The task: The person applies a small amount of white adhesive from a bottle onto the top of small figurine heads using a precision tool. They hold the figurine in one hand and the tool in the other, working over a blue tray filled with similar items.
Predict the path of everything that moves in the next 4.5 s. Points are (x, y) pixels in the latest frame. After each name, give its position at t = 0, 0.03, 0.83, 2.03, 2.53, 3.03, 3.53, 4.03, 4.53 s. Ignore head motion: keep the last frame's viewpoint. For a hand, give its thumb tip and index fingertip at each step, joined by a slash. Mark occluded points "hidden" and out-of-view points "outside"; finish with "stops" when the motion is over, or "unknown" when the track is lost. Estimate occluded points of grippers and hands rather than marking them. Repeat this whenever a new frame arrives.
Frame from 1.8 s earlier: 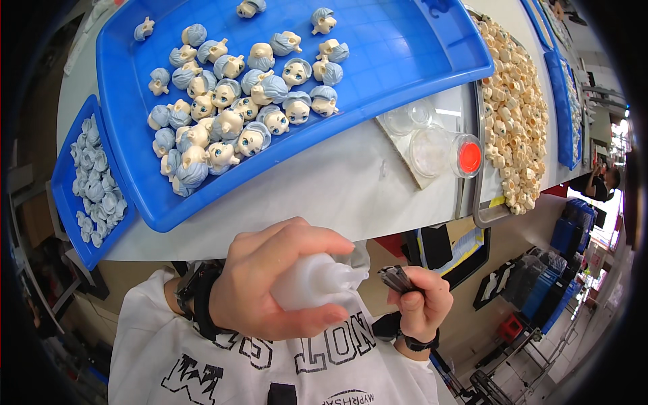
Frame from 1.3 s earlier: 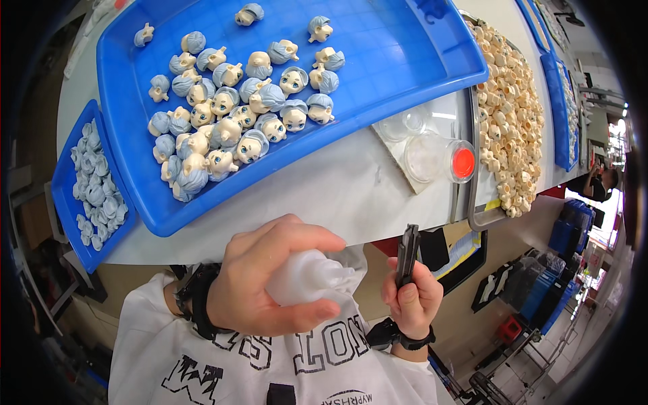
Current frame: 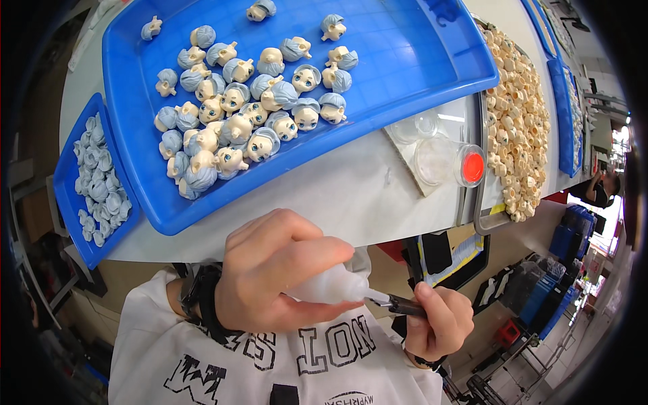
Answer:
translucent white glue bottle: (324, 285) (324, 284) (321, 293) (286, 266) (319, 290) (319, 279) (319, 290) (314, 306) (312, 304)
black utility knife: (410, 307) (410, 307) (401, 305) (374, 276) (417, 308) (412, 304) (403, 312) (402, 321) (406, 330)
left hand: (351, 298)/(347, 250) (349, 295)/(345, 249) (334, 284)/(326, 277) (333, 283)/(309, 248) (357, 317)/(332, 269) (337, 286)/(323, 259) (320, 294)/(315, 278) (329, 295)/(316, 289) (336, 297)/(320, 285)
right hand: (404, 307)/(416, 285) (407, 307)/(416, 285) (411, 316)/(395, 289) (376, 305)/(362, 276) (407, 312)/(417, 288) (420, 315)/(422, 282) (422, 326)/(401, 294) (424, 326)/(395, 304) (419, 331)/(406, 305)

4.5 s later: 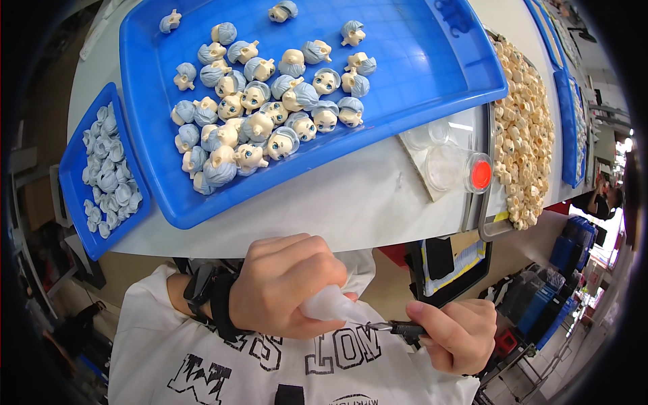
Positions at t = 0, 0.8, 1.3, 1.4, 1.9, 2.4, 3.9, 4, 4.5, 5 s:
translucent white glue bottle: (324, 303) (325, 315) (326, 320) (326, 320) (326, 322) (327, 328) (329, 314) (332, 313) (342, 260) (342, 234)
black utility knife: (413, 330) (409, 332) (409, 333) (409, 333) (411, 336) (412, 342) (425, 339) (426, 339) (437, 323) (449, 306)
left hand: (347, 296)/(334, 284) (349, 300)/(342, 287) (347, 306)/(344, 295) (345, 306)/(343, 295) (340, 306)/(341, 293) (333, 327)/(336, 303) (350, 313)/(344, 285) (351, 312)/(349, 281) (358, 284)/(365, 232) (347, 252)/(361, 206)
right hand: (425, 332)/(415, 305) (426, 329)/(408, 307) (424, 327)/(409, 307) (422, 328)/(408, 308) (418, 340)/(410, 312) (429, 343)/(413, 316) (444, 336)/(425, 313) (448, 335)/(438, 310) unknown

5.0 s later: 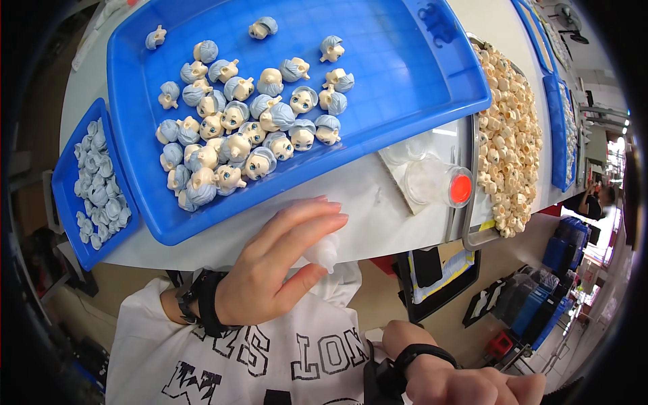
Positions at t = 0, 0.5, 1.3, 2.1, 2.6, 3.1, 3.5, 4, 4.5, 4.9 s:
translucent white glue bottle: (320, 249) (321, 251) (319, 259) (324, 263) (327, 262) (327, 260) (324, 280) (317, 283) (319, 290) (313, 281)
black utility knife: (426, 319) (437, 302) (379, 339) (356, 329) (434, 325) (426, 328) (437, 329) (448, 283) (446, 326) (467, 278)
left hand: (326, 266)/(338, 222) (317, 263)/(340, 220) (327, 274)/(334, 238) (318, 272)/(341, 237) (324, 271)/(346, 239) (338, 276)/(349, 238) (333, 286)/(340, 259) (319, 290)/(340, 277) (325, 290)/(336, 269) (319, 287)/(337, 280)

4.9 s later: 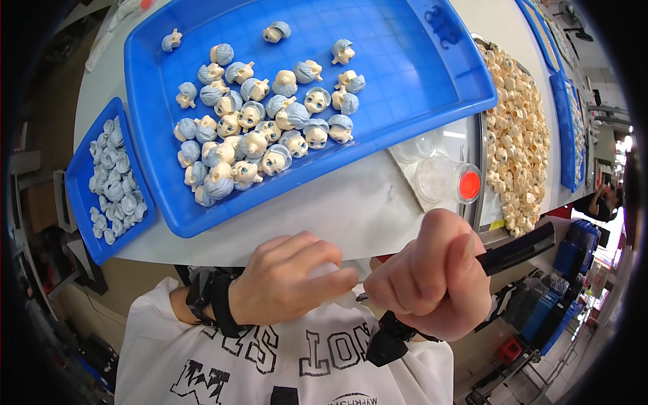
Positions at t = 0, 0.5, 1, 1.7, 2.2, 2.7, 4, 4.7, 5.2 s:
translucent white glue bottle: (326, 276) (331, 290) (331, 285) (329, 293) (327, 282) (328, 286) (329, 307) (330, 296) (327, 285)
black utility knife: (476, 266) (436, 335) (469, 287) (452, 325) (463, 285) (465, 283) (435, 349) (411, 359) (455, 310)
left hand: (332, 283)/(349, 276) (349, 297)/(354, 267) (338, 289)/(348, 268) (348, 296)/(350, 271) (341, 288)/(347, 273) (342, 292)/(349, 281) (358, 314)/(356, 287) (347, 295)/(349, 274) (339, 285)/(345, 273)
right hand: (477, 227)/(431, 281) (519, 352)/(464, 364) (514, 263)/(457, 306) (526, 317)/(469, 343) (499, 268)/(447, 307) (496, 280)/(446, 323) (518, 363)/(465, 373) (485, 404)/(417, 392) (500, 291)/(445, 323)

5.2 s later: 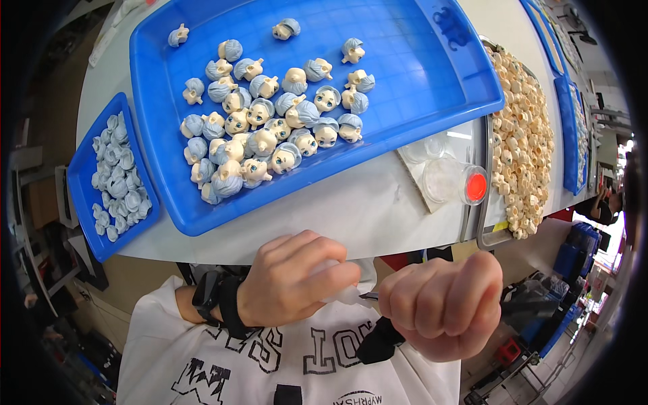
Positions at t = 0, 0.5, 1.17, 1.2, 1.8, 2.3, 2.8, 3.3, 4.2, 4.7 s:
translucent white glue bottle: (332, 283) (342, 297) (329, 280) (330, 279) (336, 290) (337, 290) (338, 286) (338, 285) (336, 289) (335, 278)
black utility knife: (461, 308) (466, 324) (475, 280) (477, 286) (461, 316) (420, 343) (471, 311) (472, 311) (433, 342) (479, 303)
left hand: (345, 283)/(351, 271) (356, 291)/(361, 275) (342, 284)/(349, 275) (343, 284)/(349, 275) (338, 284)/(347, 269) (351, 289)/(352, 270) (340, 289)/(351, 271) (337, 289)/(351, 267) (355, 287)/(353, 268) (339, 281)/(356, 275)
right hand: (505, 290)/(451, 321) (523, 313)/(467, 342) (464, 261)/(430, 305) (473, 270)/(434, 313) (494, 309)/(443, 334) (477, 367)/(427, 363) (493, 303)/(438, 322) (476, 297)/(425, 318) (500, 365)/(441, 367) (485, 288)/(442, 316)

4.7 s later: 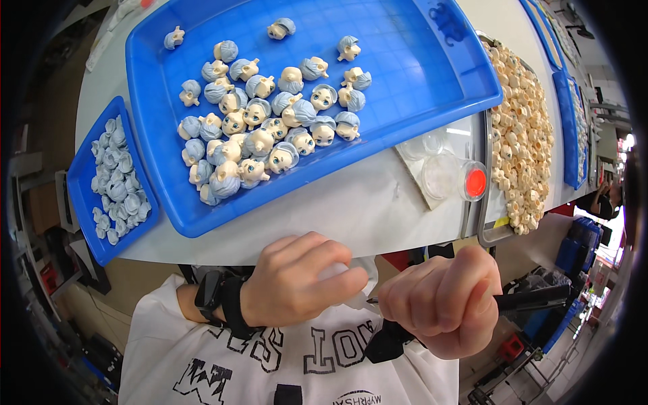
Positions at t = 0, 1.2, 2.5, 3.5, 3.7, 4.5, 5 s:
translucent white glue bottle: (336, 277) (339, 293) (340, 296) (332, 288) (331, 284) (328, 283) (334, 309)
black utility knife: (481, 302) (448, 332) (453, 317) (475, 304) (477, 300) (478, 308) (467, 271)
left hand: (340, 280)/(357, 274) (360, 292)/(356, 274) (354, 291)/(353, 277) (349, 292)/(351, 282) (351, 294)/(354, 285) (344, 292)/(349, 283) (351, 311)/(357, 294)
right hand: (487, 286)/(444, 315) (509, 345)/(450, 353) (497, 305)/(449, 333) (463, 300)/(428, 327) (473, 305)/(436, 331) (503, 310)/(449, 334) (496, 240)/(464, 291)

